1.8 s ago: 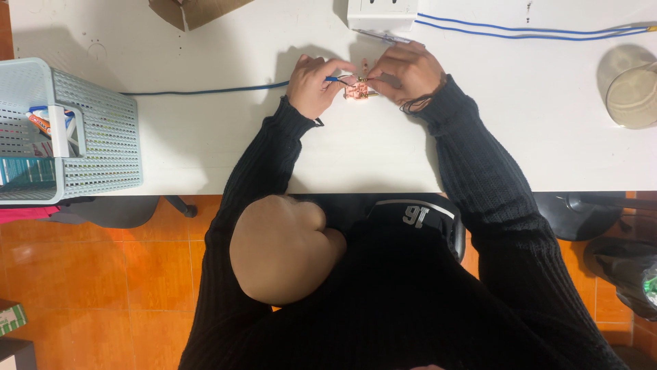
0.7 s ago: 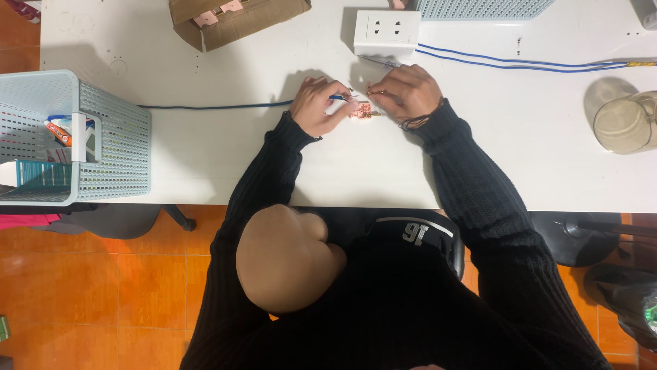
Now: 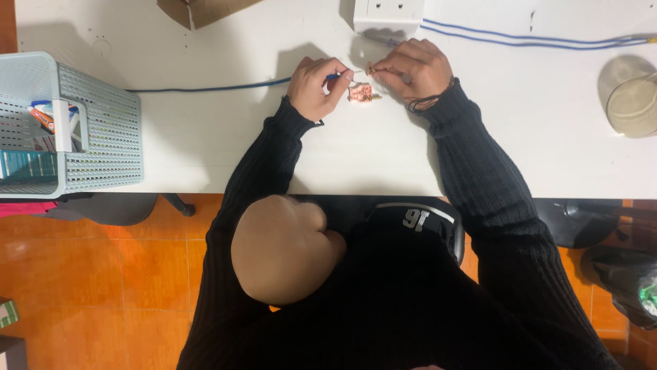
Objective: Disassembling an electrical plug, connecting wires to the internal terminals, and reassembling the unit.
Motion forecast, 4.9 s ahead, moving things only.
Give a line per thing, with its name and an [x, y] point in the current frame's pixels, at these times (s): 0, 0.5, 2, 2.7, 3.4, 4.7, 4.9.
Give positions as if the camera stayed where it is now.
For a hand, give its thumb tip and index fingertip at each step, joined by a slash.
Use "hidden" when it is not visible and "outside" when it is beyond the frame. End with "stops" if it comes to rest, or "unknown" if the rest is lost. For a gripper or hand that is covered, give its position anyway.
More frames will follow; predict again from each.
brass plug pin: [369, 70] [369, 75] [366, 82] [365, 85] [367, 86] hidden hidden
left hand: [350, 72]/[342, 84] [353, 75]/[343, 88] [359, 87]/[353, 92] [354, 102]/[358, 82] [354, 103]/[367, 86] [353, 101]/[356, 91] [352, 101]/[356, 85]
right hand: [372, 73]/[374, 69] [369, 76]/[373, 73] [362, 86]/[369, 81] [366, 86]/[366, 84] [369, 88]/[370, 86] [363, 86]/[367, 85] [362, 86]/[372, 82]

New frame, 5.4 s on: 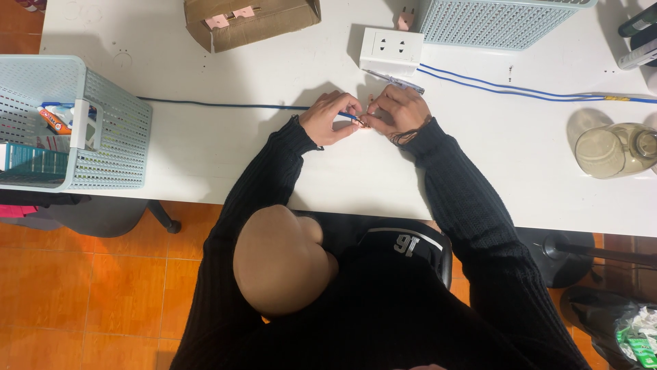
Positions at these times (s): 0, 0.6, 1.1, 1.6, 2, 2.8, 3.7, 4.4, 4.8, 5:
left hand: [354, 128]/[359, 112] [354, 127]/[360, 111] [354, 128]/[359, 112] [356, 127]/[357, 113] [357, 127]/[358, 113] [354, 129]/[359, 112] [357, 127]/[360, 121] [363, 124]/[358, 119] [362, 117]/[361, 119] [362, 115]/[362, 116]
right hand: [363, 115]/[372, 111] [365, 115]/[371, 112] [363, 115]/[374, 113] [362, 118]/[364, 110] [365, 116]/[368, 112] [365, 117]/[371, 112] [370, 128]/[376, 120] [368, 126]/[372, 122] [369, 116]/[370, 113] [369, 113]/[369, 111]

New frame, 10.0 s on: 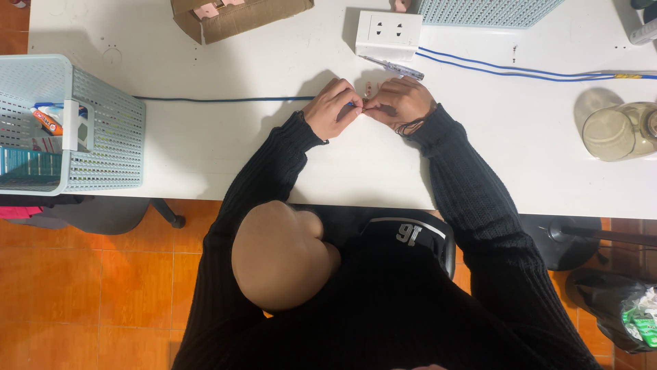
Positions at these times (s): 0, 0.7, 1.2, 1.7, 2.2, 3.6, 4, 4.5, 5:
left hand: [360, 109]/[357, 107] [359, 112]/[360, 104] [355, 112]/[358, 102] [353, 111]/[360, 100] [354, 106]/[361, 99] [363, 106]/[361, 104] [363, 106]/[362, 105] [361, 107]/[359, 102] [355, 108]/[364, 92]

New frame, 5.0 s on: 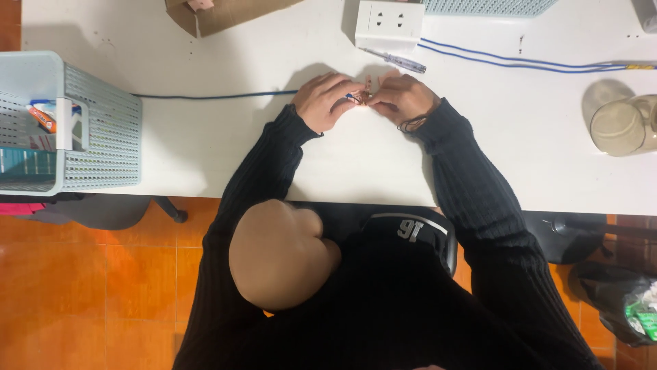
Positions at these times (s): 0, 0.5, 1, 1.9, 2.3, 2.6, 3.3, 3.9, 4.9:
left hand: [355, 103]/[365, 86] [354, 106]/[356, 94] [353, 105]/[353, 101] [353, 104]/[349, 105] [352, 104]/[348, 105] [352, 105]/[348, 106] [353, 104]/[349, 106] [353, 104]/[349, 105] [350, 88]/[352, 83]
right hand: [371, 104]/[371, 105] [364, 103]/[364, 98] [359, 103]/[368, 99] [360, 104]/[369, 97] [358, 106]/[367, 99] [360, 106]/[368, 99] [359, 105]/[368, 97] [363, 102]/[370, 98] [384, 77]/[385, 65]

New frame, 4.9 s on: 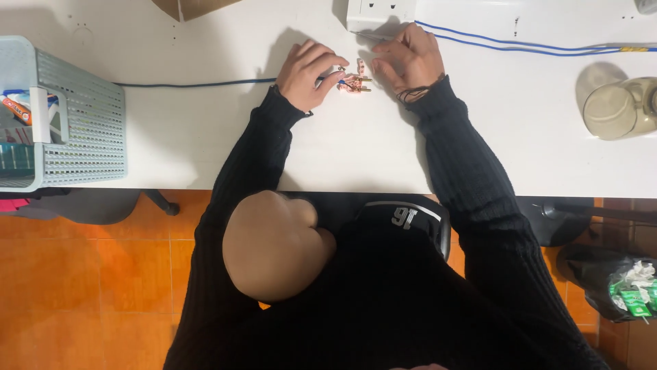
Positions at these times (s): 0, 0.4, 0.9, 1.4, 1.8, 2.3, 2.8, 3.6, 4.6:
small pink retaining strip: [360, 67] [361, 65] [360, 81] [358, 88] stops
clear tester screwdriver: [382, 39] [382, 39] [382, 39] [385, 40] [387, 40] [415, 31] [378, 57] [363, 68] [357, 75]
left hand: [341, 72]/[343, 67] [351, 93]/[354, 82] [350, 96]/[351, 71] [356, 99]/[353, 69] [356, 97]/[357, 81] [357, 92]/[351, 91] [360, 92]/[350, 84] [359, 91]/[347, 88] [358, 97]/[346, 87]
right hand: [377, 60]/[378, 47] [361, 73]/[360, 62] [356, 92]/[362, 74] [368, 73]/[371, 60] [401, 48]/[407, 41] [408, 41]/[410, 29] [379, 54]/[379, 42] [363, 71]/[359, 49] [367, 68]/[359, 47]

